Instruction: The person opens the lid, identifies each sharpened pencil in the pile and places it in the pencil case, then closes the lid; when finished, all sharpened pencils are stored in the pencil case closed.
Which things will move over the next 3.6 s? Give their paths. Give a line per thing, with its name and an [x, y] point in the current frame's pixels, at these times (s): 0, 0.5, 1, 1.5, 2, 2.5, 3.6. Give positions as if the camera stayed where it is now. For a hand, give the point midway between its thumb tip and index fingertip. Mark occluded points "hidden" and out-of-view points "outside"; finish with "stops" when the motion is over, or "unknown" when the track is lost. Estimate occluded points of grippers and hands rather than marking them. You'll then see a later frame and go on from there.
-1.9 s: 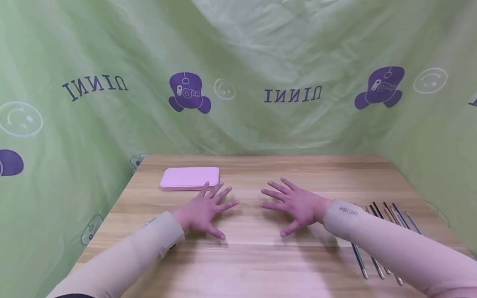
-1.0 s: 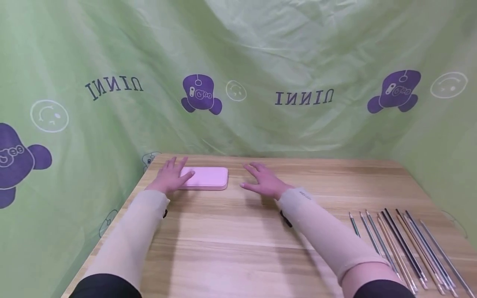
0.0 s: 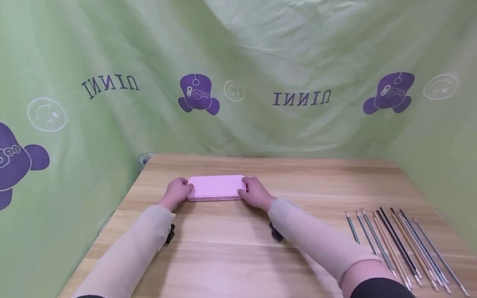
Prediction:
pink pencil case: [216, 188] [242, 204] [250, 212] [254, 210] [255, 209] [258, 210] [267, 208]
left hand: [189, 184] [216, 205] [228, 212] [234, 204] [234, 208] [236, 208] [243, 213]
right hand: [241, 186] [271, 209] [260, 220] [261, 214] [265, 215] [268, 211] [266, 182]

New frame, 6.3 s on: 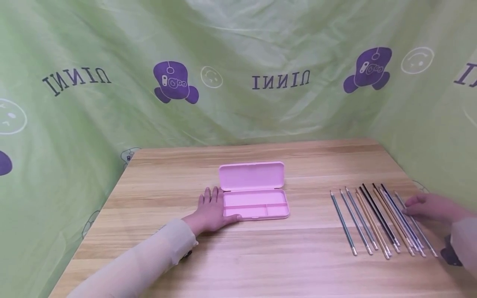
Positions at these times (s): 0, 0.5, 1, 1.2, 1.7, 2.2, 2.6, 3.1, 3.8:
green sharpened pencil: [416, 224] [415, 223] [406, 202] [373, 179] [308, 171] [268, 183] [258, 189] [254, 195] [257, 202]

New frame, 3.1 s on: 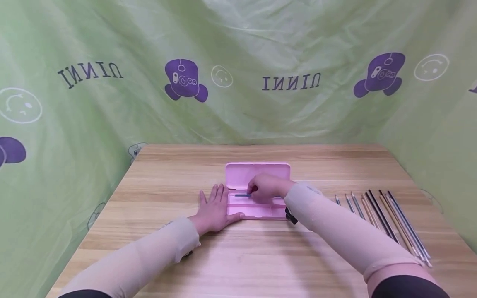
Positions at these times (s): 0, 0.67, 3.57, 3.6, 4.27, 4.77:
green sharpened pencil: [410, 226] [410, 226] [410, 226] [410, 226] [385, 203] [367, 187]
right hand: [251, 197] [280, 178] unknown

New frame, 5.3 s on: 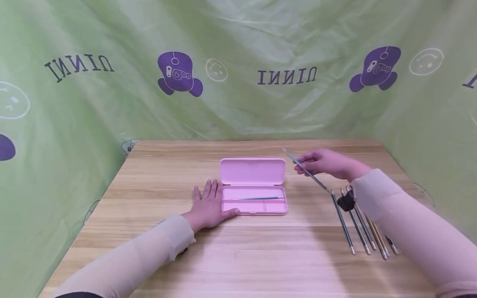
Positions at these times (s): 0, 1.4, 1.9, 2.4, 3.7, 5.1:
green sharpened pencil: [306, 171] [255, 191] [255, 196] stops
right hand: [300, 167] [247, 192] [258, 193] [303, 171] [402, 199] [388, 208]

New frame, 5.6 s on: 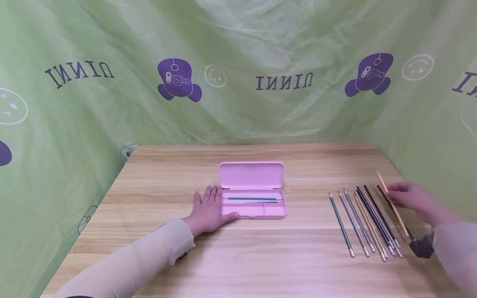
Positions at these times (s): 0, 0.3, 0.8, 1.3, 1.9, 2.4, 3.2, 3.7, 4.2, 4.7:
yellow sharpened pencil: [381, 199] [377, 185] [337, 170] [308, 168] [273, 170] [260, 179] [257, 185] [256, 188] [256, 189] [254, 194]

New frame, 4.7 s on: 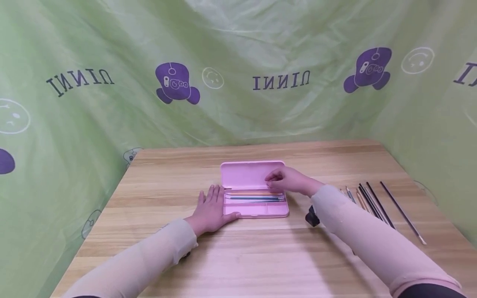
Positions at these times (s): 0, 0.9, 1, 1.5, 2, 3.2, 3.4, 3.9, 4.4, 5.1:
yellow sharpened pencil: [372, 225] [372, 225] [372, 225] [372, 225] [372, 225] [372, 225] [372, 225] [369, 220] [363, 196] [348, 177]
right hand: [268, 185] [348, 179] [353, 181] [381, 191] [383, 197] [365, 204] [365, 205] [366, 200] [367, 178] [347, 168]

